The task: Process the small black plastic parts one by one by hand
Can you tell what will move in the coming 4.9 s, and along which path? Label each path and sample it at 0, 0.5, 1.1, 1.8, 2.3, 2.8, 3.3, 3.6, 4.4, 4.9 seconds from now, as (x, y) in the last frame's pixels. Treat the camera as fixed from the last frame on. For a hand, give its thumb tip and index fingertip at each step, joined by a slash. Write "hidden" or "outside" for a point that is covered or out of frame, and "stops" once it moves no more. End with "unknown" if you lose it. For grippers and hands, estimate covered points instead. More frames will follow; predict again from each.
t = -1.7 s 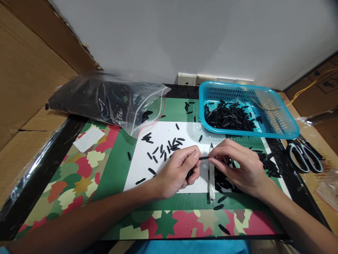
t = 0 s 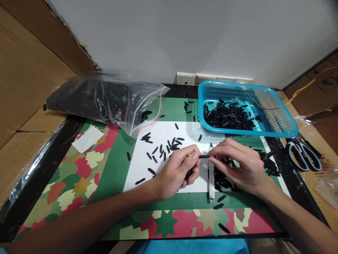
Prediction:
small black plastic part: hidden hidden hidden hidden hidden hidden (205, 160) (204, 162) (203, 153) (203, 154)
handful of black plastic parts: (189, 174) (189, 174) (188, 174) (185, 173) (188, 182) (188, 177) (188, 179) (187, 181) (187, 174) (188, 175)
left hand: (200, 151)/(196, 167) (200, 151)/(195, 167) (200, 151)/(194, 166) (195, 147)/(196, 162) (199, 156)/(205, 152) (200, 150)/(203, 152) (203, 156)/(199, 169) (204, 157)/(200, 169) (201, 150)/(197, 162) (201, 151)/(197, 163)
right hand: (211, 157)/(209, 159) (211, 157)/(210, 159) (212, 159)/(209, 160) (245, 126)/(251, 112) (195, 173)/(189, 174) (195, 175)/(191, 176) (213, 161)/(206, 163) (210, 165)/(204, 163) (214, 154)/(208, 156) (212, 156)/(207, 157)

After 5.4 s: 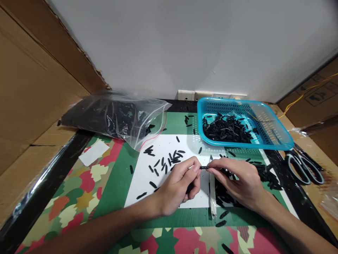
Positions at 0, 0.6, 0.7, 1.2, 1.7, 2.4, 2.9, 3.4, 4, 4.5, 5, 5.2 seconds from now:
small black plastic part: (203, 167) (243, 133) hidden hidden hidden hidden hidden hidden hidden hidden hidden hidden
small black plastic part: hidden hidden hidden hidden (201, 173) (204, 167) (204, 167) (203, 168) (204, 167) (205, 167) (205, 168) (211, 166)
handful of black plastic parts: (190, 188) (187, 188) (186, 189) (190, 198) (190, 188) (189, 187) stops
left hand: (200, 163)/(195, 178) (192, 157)/(202, 168) (191, 156)/(203, 168) (199, 164)/(210, 171) (200, 161)/(204, 167) (202, 163)/(198, 177) (201, 163)/(198, 180) (201, 163)/(198, 178) (200, 162)/(198, 177) (200, 161)/(198, 178) (203, 164)/(198, 178) (200, 162)/(199, 177)
right hand: (211, 169)/(208, 170) (244, 137)/(243, 136) (247, 134)/(246, 133) (197, 187)/(190, 190) (211, 174)/(203, 178) (210, 170)/(206, 170) stops

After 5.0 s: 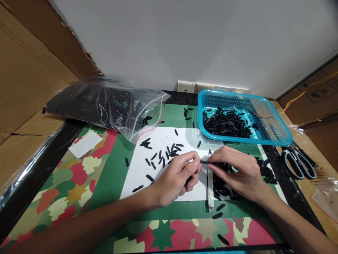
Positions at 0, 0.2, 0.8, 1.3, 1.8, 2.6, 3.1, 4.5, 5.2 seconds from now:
left hand: (203, 159)/(196, 173) (199, 156)/(198, 172) (194, 154)/(205, 162) (196, 155)/(204, 160) (202, 158)/(195, 173) (200, 154)/(197, 173) (202, 155)/(195, 173) (199, 156)/(194, 175) (202, 158)/(192, 175)
right hand: (209, 166)/(208, 166) (217, 161)/(215, 162) (198, 181)/(191, 181) (197, 178)/(194, 182) (209, 161)/(207, 164) (214, 162)/(206, 164) (213, 163)/(209, 168) (209, 165)/(205, 165) (210, 165)/(206, 168)

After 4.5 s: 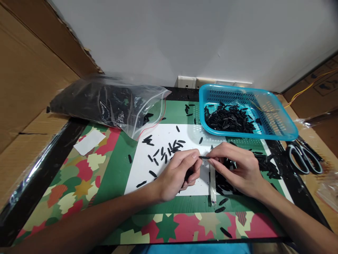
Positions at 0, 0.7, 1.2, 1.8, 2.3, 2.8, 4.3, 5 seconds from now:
handful of black plastic parts: (189, 174) (190, 176) (187, 177) (189, 184) (190, 177) (190, 180) (189, 174) (189, 174)
left hand: (200, 151)/(196, 170) (203, 153)/(194, 171) (195, 145)/(196, 160) (190, 148)/(201, 164) (201, 153)/(197, 171) (201, 151)/(205, 167) (201, 151)/(195, 166) (202, 152)/(195, 166)
right hand: (211, 160)/(207, 161) (212, 160)/(208, 163) (249, 124)/(248, 122) (192, 179)/(187, 178) (206, 164)/(203, 168) (198, 172)/(189, 171) (211, 157)/(210, 159) (212, 157)/(210, 158)

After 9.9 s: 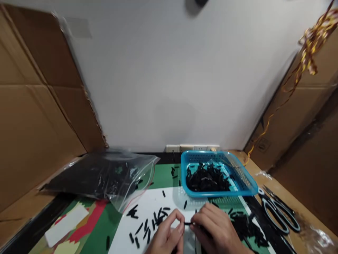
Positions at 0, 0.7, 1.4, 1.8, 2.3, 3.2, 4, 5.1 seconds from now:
small black plastic part: (187, 224) (194, 219) (194, 221) (194, 221) (194, 221) (195, 221) hidden hidden
handful of black plastic parts: hidden (179, 250) (179, 251) (179, 251) (179, 251) (179, 253) (182, 251) (172, 250)
left hand: (185, 218)/(185, 230) (191, 218)/(189, 230) (192, 219)/(189, 232) (192, 220)/(190, 232) (192, 219)/(190, 231) (192, 220)/(191, 231) (201, 242)/outside (179, 217)/(180, 238)
right hand: (195, 225)/(192, 226) (200, 220)/(196, 220) (201, 223)/(197, 224) (200, 224)/(197, 224) (200, 224)/(197, 224) (201, 223)/(198, 225) (195, 227)/(185, 218) (198, 243)/(185, 249)

